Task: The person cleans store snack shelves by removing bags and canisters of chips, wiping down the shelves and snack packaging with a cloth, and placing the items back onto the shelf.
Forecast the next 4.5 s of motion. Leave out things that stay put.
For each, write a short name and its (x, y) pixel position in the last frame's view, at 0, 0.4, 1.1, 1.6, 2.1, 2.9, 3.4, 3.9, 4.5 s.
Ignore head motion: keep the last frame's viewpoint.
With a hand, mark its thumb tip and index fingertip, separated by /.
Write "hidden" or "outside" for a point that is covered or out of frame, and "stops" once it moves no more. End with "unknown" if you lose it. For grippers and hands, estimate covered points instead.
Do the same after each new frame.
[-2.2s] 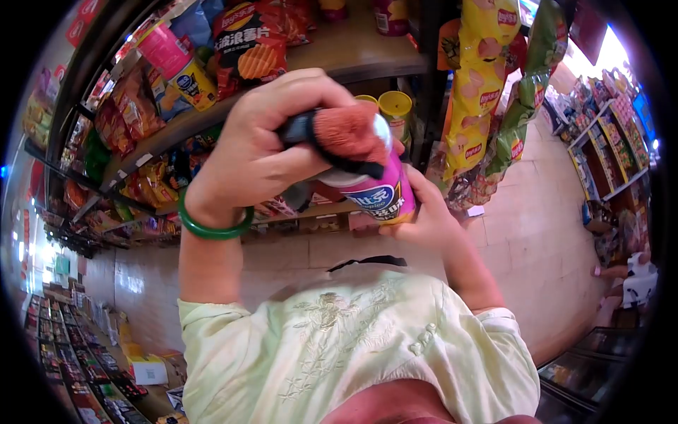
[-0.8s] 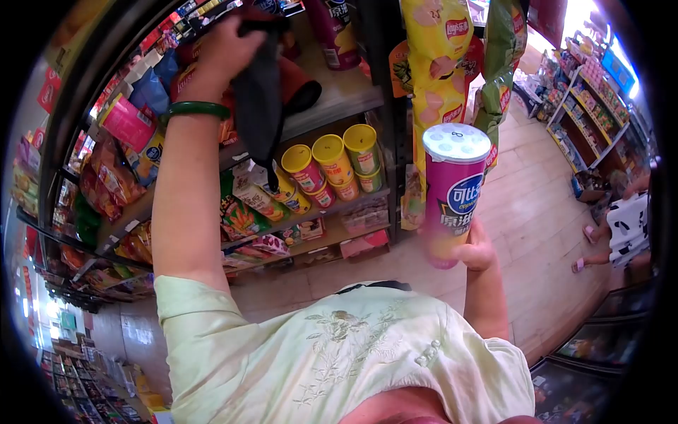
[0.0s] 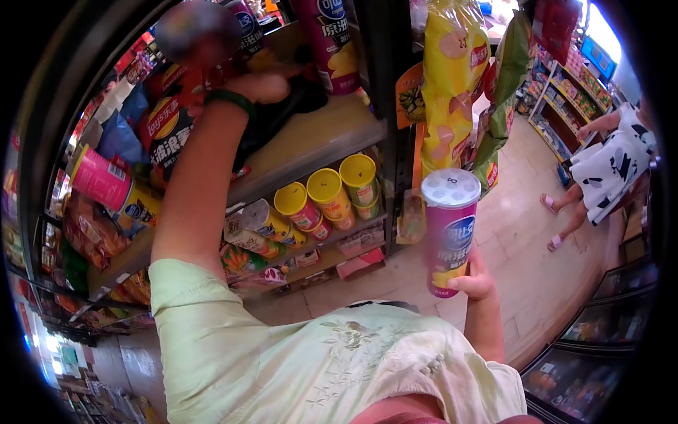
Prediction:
orange and dark gray cleaning cloth: (278, 108) (288, 93) (274, 123) (304, 129) (352, 110) (329, 123) (262, 139) (325, 121) (305, 105)
magenta chip canister: (449, 233) (435, 234) (451, 245) (442, 242) (432, 238) (453, 231) (446, 224) (447, 225) (454, 230)
left hand: (285, 86)/(310, 72) (304, 62)/(313, 51) (270, 98)/(282, 93) (302, 139)/(313, 125) (352, 111)/(360, 102) (327, 124)/(341, 109) (261, 127)/(266, 110) (331, 107)/(333, 103) (239, 55)/(285, 47)
right hand: (452, 288)/(441, 233) (438, 287)/(434, 238) (445, 295)/(433, 238) (452, 293)/(433, 241) (441, 288)/(425, 239) (450, 278)/(433, 228) (452, 273)/(436, 228) (459, 271)/(441, 227) (466, 277)/(443, 230)

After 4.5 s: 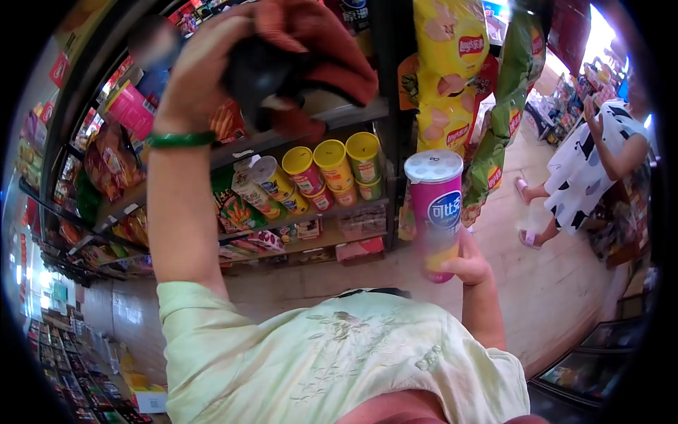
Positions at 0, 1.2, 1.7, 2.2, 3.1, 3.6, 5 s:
orange and dark gray cleaning cloth: (297, 66) (214, 309) (227, 302) (229, 307) (234, 314) (237, 319) (240, 319)
magenta chip canister: (438, 215) (308, 25) (342, 9) (337, 3) (306, 5) (313, 8) (313, 8)
magenta chip canister: (355, 18) (355, 18) (355, 18) (355, 18) (355, 18) (355, 18) (341, 17)
left hand: (245, 21)/(286, 19) (203, 295)/(208, 289) (216, 290)/(221, 283) (221, 296)/(225, 291) (226, 301)/(232, 296) (230, 308)/(236, 303) (234, 311)/(241, 307)
right hand: (444, 269)/(431, 218) (292, 55)/(318, 36) (331, 41)/(341, 37) (325, 40)/(332, 33) (283, 48)/(291, 39) (283, 52)/(282, 42) (322, 40)/(364, 21)

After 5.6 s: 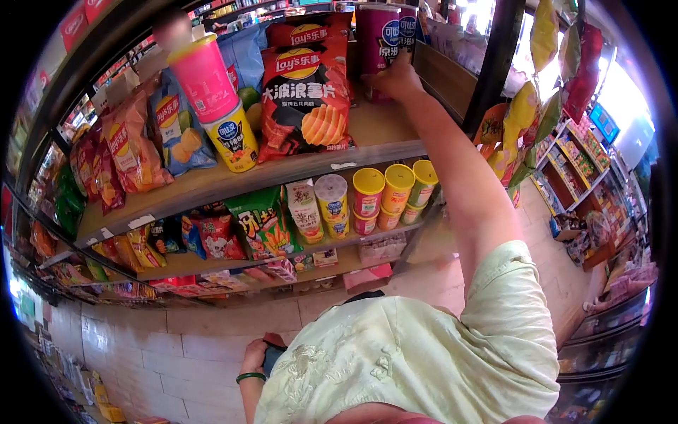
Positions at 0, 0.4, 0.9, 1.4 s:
orange and dark gray cleaning cloth: (273, 352) (271, 347) (287, 339) (324, 341)
magenta chip canister: (378, 51) (381, 56) (408, 188) (513, 252)
left hand: (266, 343)/(271, 338) (264, 340)/(266, 335) (273, 328)/(276, 325) (310, 322)/(305, 312)
right hand: (366, 77)/(400, 58) (370, 90)/(384, 72) (409, 254)/(391, 206) (492, 301)/(488, 262)

